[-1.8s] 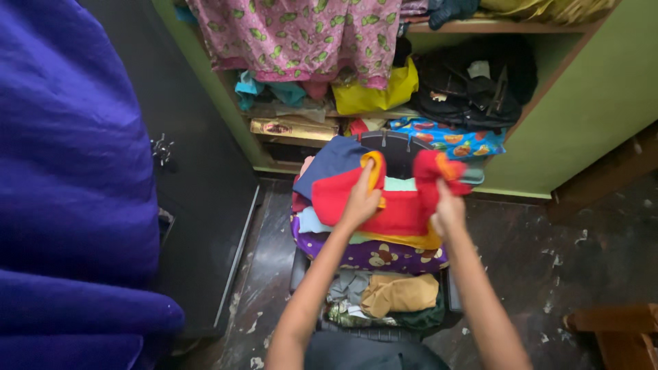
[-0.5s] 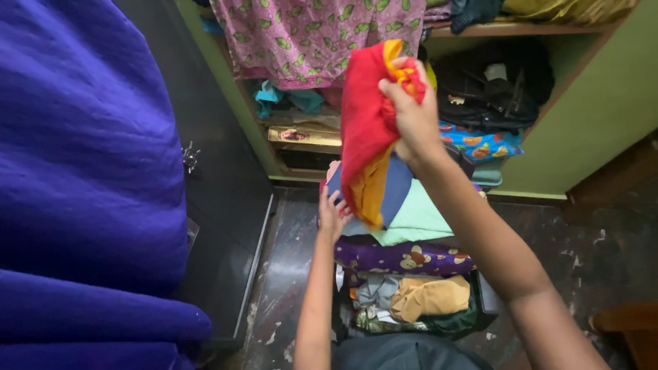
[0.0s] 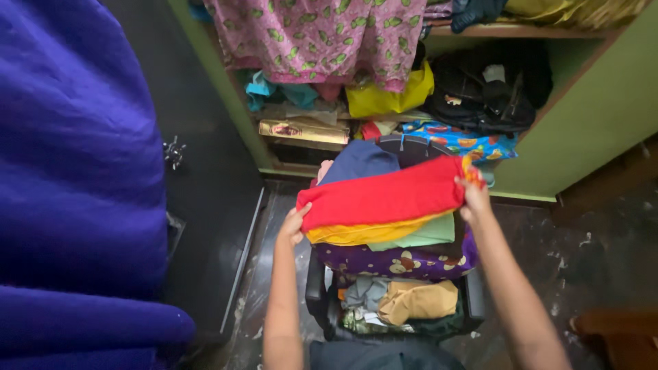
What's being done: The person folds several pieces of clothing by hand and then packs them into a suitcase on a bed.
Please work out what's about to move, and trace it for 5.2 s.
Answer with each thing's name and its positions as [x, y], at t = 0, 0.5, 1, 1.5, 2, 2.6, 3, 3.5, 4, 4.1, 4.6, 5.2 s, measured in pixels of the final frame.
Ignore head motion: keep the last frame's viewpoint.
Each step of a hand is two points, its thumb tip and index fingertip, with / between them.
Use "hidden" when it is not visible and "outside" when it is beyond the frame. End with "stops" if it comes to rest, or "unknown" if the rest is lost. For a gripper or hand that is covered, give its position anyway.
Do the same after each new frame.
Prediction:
left hand: [310, 204]/[316, 200] [311, 206]/[318, 203] [313, 210]/[321, 209] [314, 211]/[320, 211] [312, 196]/[319, 198] [306, 207]/[314, 210] [304, 207]/[310, 211] [307, 208]/[312, 212] [305, 206]/[313, 206] [305, 207]/[313, 206] [307, 207]/[316, 208] [299, 213]/[302, 205]
right hand: [455, 176]/[466, 163] [459, 201]/[478, 193] [341, 234]/[336, 220] [336, 217]/[333, 207] [387, 226]/[384, 207] [394, 207]/[393, 203] [369, 218]/[374, 209] [310, 212]/[315, 205] [310, 214]/[309, 205] [313, 217]/[309, 205] [317, 214]/[312, 206] [416, 207]/[424, 190]

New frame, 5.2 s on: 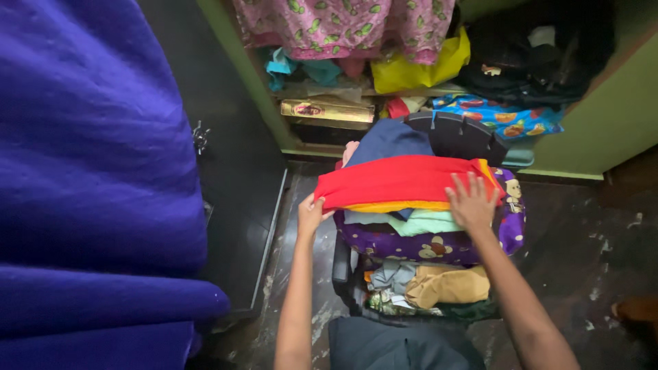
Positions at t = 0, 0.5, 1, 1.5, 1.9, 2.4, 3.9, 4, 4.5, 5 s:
red and yellow garment: [406, 183] [430, 184] [444, 184] [439, 181] [452, 187] [459, 200] [594, 290] [614, 313] outside outside
left hand: [323, 197]/[326, 189] [351, 184]/[348, 174] [399, 197]/[398, 184] [393, 190]/[367, 183] [409, 181]/[393, 170] [431, 205]/[417, 196] [500, 264]/[500, 251] [529, 283]/[530, 269] outside outside
right hand: [446, 191]/[455, 173] [412, 181]/[407, 170] [421, 186]/[419, 183] [425, 185]/[437, 162] [408, 208]/[413, 179] [456, 206]/[459, 204] [585, 286]/[581, 266] [586, 306]/[593, 288] outside outside

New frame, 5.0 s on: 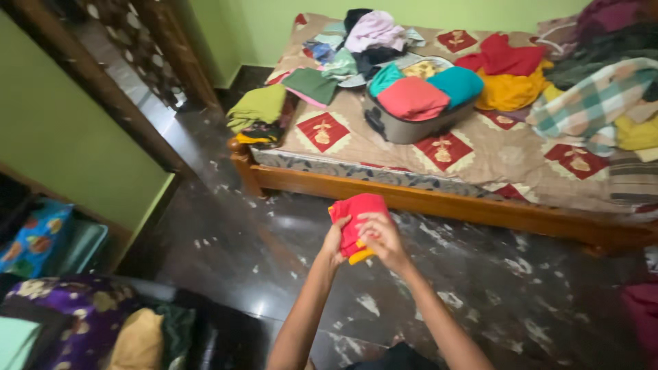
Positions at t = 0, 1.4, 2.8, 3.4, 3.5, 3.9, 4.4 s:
red and yellow garment: [360, 223] [497, 142] [473, 124] stops
plain red garment: [504, 57] [504, 57] [504, 57] [504, 57] [504, 57] [500, 45] [503, 32]
left hand: [349, 216]/[364, 215] [488, 105]/[492, 110] [479, 78]/[479, 80] [487, 42]/[482, 46] [487, 43]/[482, 46] [492, 53]/[486, 53] [511, 50]/[506, 49]
right hand: [365, 238]/[365, 236] [538, 105]/[530, 110] [516, 60]/[510, 60] [499, 29]/[496, 32] [502, 24]/[498, 28] [512, 14]/[508, 21] [535, 10]/[532, 11]

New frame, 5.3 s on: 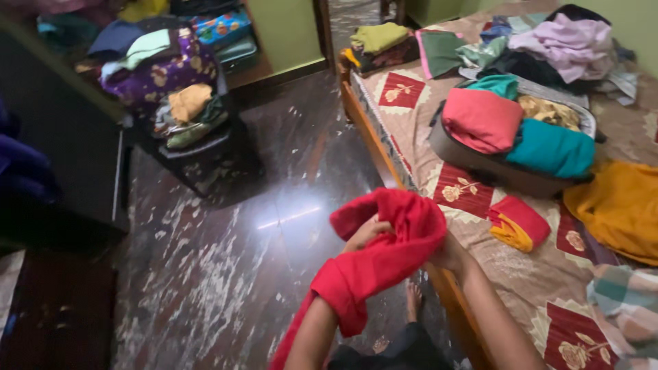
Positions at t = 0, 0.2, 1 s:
plain red garment: [380, 252] [372, 258] [345, 185]
left hand: [395, 226]/[402, 214] [374, 244]/[382, 235] [316, 163]/[332, 168]
right hand: [425, 221]/[406, 221] [411, 198]/[398, 197] [360, 178]/[350, 168]

